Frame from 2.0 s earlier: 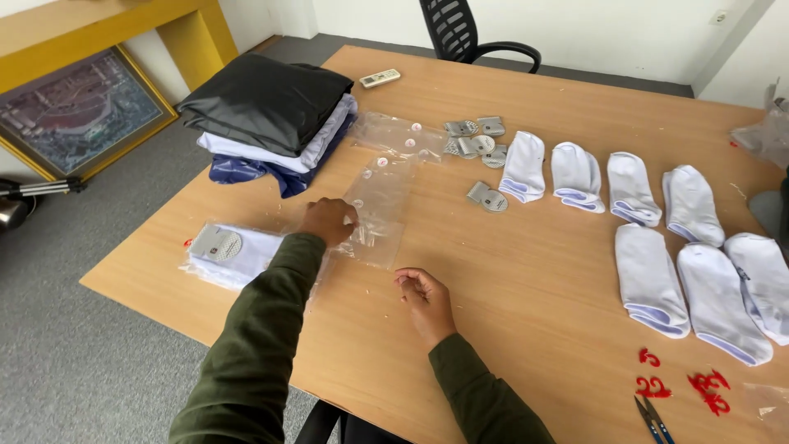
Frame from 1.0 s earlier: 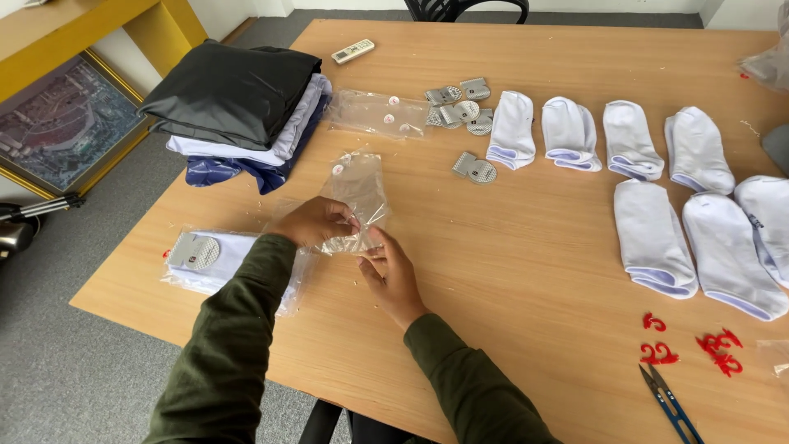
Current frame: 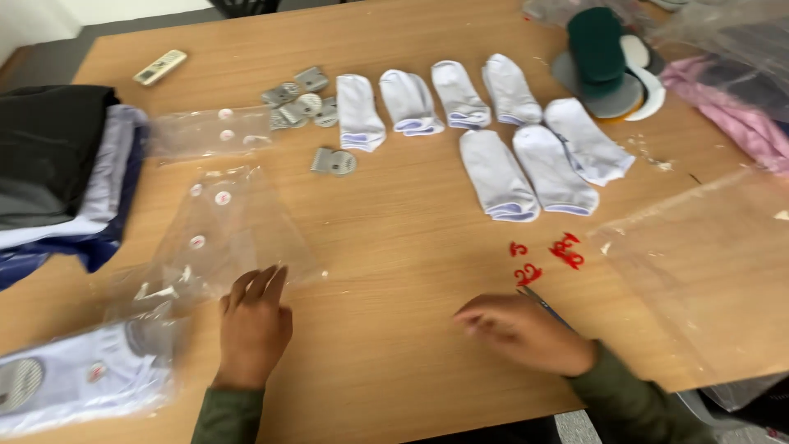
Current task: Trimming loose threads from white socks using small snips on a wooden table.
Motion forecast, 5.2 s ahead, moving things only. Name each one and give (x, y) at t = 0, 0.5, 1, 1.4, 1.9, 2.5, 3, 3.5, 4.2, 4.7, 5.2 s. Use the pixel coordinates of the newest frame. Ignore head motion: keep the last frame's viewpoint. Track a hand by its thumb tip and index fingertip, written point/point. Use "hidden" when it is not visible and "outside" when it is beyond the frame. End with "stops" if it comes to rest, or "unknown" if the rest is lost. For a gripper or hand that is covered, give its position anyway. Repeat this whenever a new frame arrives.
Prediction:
white ankle sock: (497, 174) (492, 171) (480, 176) (428, 313) (396, 324) (463, 342) (420, 356) (422, 377) (424, 386) (415, 389) (399, 379)
left hand: (271, 311)/(283, 270) (396, 356)/(398, 324) (404, 345)/(407, 335) (366, 345)/(352, 314) (429, 371)/(427, 370) (389, 357)/(398, 343) (397, 360)/(407, 336) (399, 383)/(385, 348) (403, 379)/(399, 363) (384, 374)/(390, 373) (391, 385)/(395, 375)
right hand: (471, 331)/(457, 321) (512, 208)/(512, 204) (498, 167)/(501, 175) (483, 325)/(480, 302) (438, 370)/(441, 342) (421, 348)/(408, 327) (415, 338)/(415, 310) (429, 342)/(428, 334) (448, 343)/(442, 338) (453, 347)/(445, 339) (467, 341)/(455, 329)

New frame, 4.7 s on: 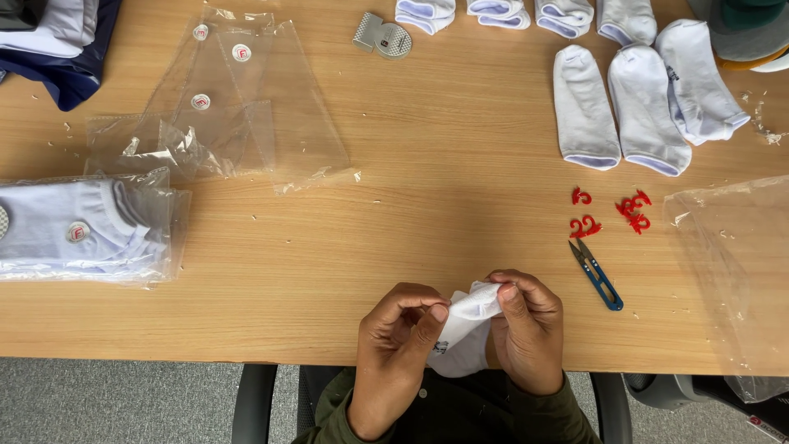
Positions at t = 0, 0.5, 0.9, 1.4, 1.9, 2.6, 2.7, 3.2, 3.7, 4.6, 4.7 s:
white ankle sock: (466, 328) (466, 320) (463, 301) (468, 307) (465, 326) (470, 329) (468, 325) (472, 331) (477, 369) (468, 366) (467, 365)
blue-handled thread snips: (597, 275) (597, 275) (591, 266) (605, 320) (547, 358) (555, 346) (552, 353) (549, 341) (536, 331) (515, 354) (511, 351)
left hand: (442, 308)/(446, 308) (450, 322)/(454, 312) (451, 330)/(459, 322) (458, 324)/(469, 325) (457, 336)/(458, 320) (453, 327)/(446, 315) (460, 327)/(455, 319) (466, 338)/(466, 326) (474, 352)/(467, 355) (467, 338)/(469, 339) (466, 341)/(469, 340)
right hand: (506, 289)/(495, 278) (529, 287)/(512, 271) (579, 265)/(590, 251) (608, 337)/(586, 292) (498, 347)/(498, 345) (510, 312)/(507, 301) (500, 328)/(494, 315) (495, 336)/(508, 332) (499, 332)/(498, 349) (507, 370)/(501, 326) (506, 367)/(497, 324)

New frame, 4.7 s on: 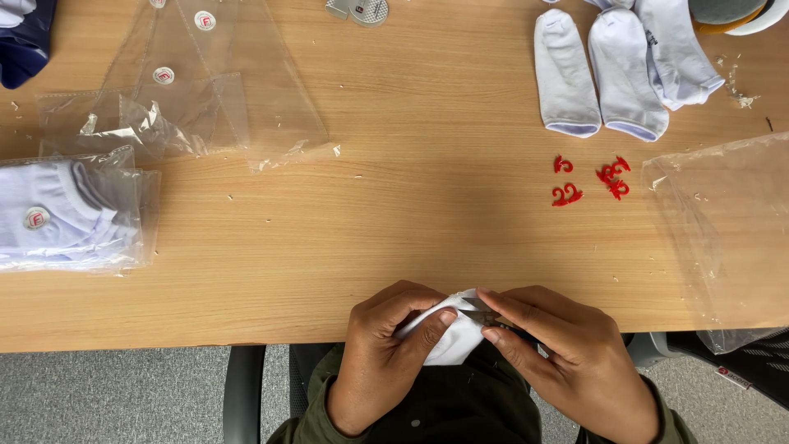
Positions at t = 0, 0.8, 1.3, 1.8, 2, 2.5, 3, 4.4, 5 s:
white ankle sock: (452, 335) (455, 343) (459, 341) (455, 342) (457, 342) (458, 339) (458, 339) (378, 300) (372, 286)
blue-handled thread snips: (496, 319) (494, 322) (518, 322) (509, 328) (508, 325) (525, 329) (519, 327) (525, 325) (497, 297)
left hand: (451, 312)/(454, 311) (456, 317)/(456, 318) (455, 316)/(455, 317) (458, 317)/(461, 314) (459, 318)/(462, 315) (457, 318)/(460, 312) (462, 325)/(465, 312) (460, 325)/(467, 318) (416, 298)/(433, 283)
right hand: (491, 335)/(481, 293) (492, 338)/(480, 305) (506, 335)/(492, 297) (496, 342)/(486, 305) (494, 339)/(484, 310) (508, 344)/(498, 300) (498, 339)/(483, 305) (524, 337)/(505, 304) (493, 272)/(472, 257)

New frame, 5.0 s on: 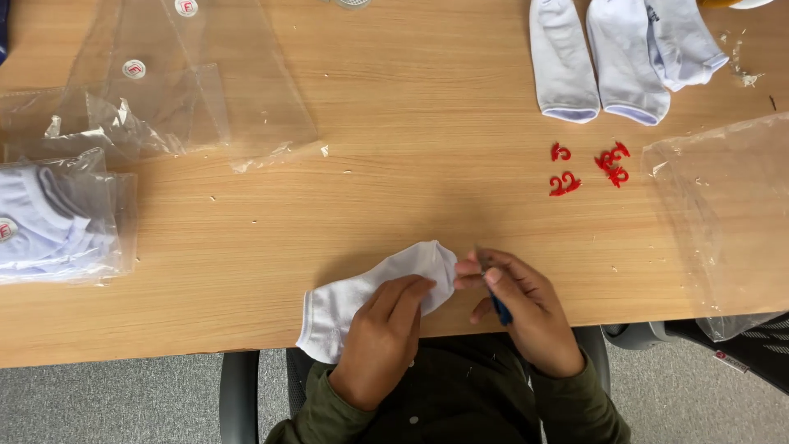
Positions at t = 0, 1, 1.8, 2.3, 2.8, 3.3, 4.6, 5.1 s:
white ankle sock: (367, 289) (363, 276) (360, 284) (355, 284) (354, 285) (354, 285) (379, 279) (412, 294)
blue-handled thread snips: (497, 296) (488, 310) (484, 303) (479, 303) (482, 303) (480, 303) (544, 252) (504, 250)
left hand: (413, 299)/(431, 284) (436, 274)/(441, 265) (437, 276)/(440, 263) (436, 277)/(440, 266) (436, 277)/(441, 266) (438, 278)/(442, 266) (448, 286)/(458, 274) (350, 294)/(343, 288)
right hand: (492, 271)/(470, 254) (464, 315)/(463, 284) (465, 307)/(464, 277) (461, 305)/(459, 279) (466, 303)/(460, 284) (463, 306)/(460, 282) (523, 245)/(511, 235) (477, 255)/(480, 270)

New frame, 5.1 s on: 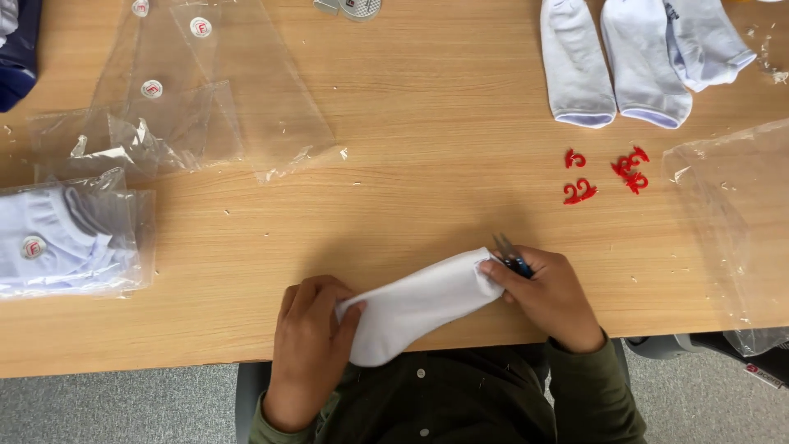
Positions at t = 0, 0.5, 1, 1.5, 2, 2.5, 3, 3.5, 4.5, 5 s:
white ankle sock: (419, 305) (439, 259) (458, 247) (461, 242) (427, 320) (423, 329) (443, 297) (462, 318) (405, 286) (401, 278)
blue-handled thread snips: (513, 259) (555, 251) (547, 243) (491, 294) (501, 289) (506, 302) (512, 293) (549, 296) (585, 243) (622, 243)
left hand: (357, 306)/(350, 300) (376, 278)/(371, 251) (360, 281)/(387, 268) (402, 291)/(408, 281) (387, 275)/(406, 298) (363, 267)/(400, 296) (423, 306)/(411, 282) (395, 302)/(422, 274) (405, 375)/(397, 343) (375, 341)/(388, 326)
right hand: (486, 264)/(489, 279) (534, 243)/(519, 231) (532, 231)/(514, 225) (453, 284)/(446, 272) (460, 287)/(447, 300) (471, 307)/(455, 301) (467, 292)/(457, 274) (513, 301)/(478, 268) (576, 249)/(587, 219) (557, 257)/(551, 249)

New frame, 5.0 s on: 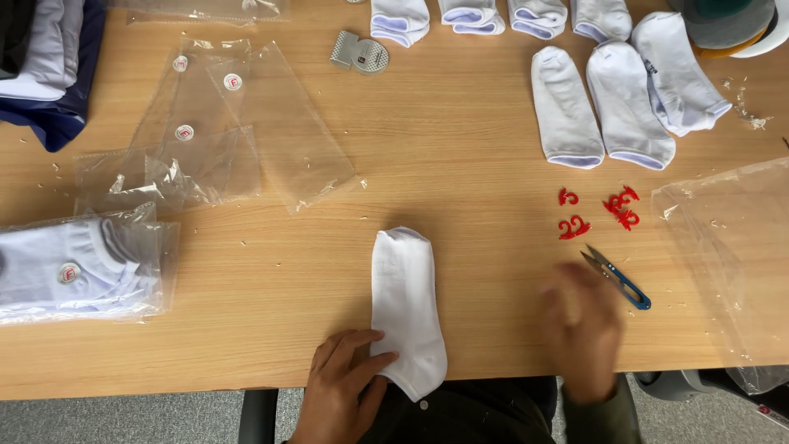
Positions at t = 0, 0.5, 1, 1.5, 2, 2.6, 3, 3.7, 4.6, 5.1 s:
white ankle sock: (407, 308) (415, 299) (421, 313) (420, 314) (427, 324) (441, 328) (436, 300) (458, 283) (468, 367) (464, 413)
left hand: (381, 370)/(394, 355) (403, 379)/(421, 328) (399, 237)/(406, 227) (381, 223)/(391, 225) (316, 247)/(321, 262) (436, 318)/(407, 268) (365, 322)/(357, 288) (407, 335)/(425, 330) (443, 355)/(431, 368) (461, 372)/(426, 396)
right hand: (556, 290)/(550, 282) (430, 354)/(438, 361) (423, 248)/(419, 235) (428, 251)/(419, 243) (443, 271)/(443, 262) (442, 270)/(476, 223) (452, 279)/(467, 232) (432, 348)/(433, 346) (480, 324)/(467, 311) (470, 392)/(466, 402)

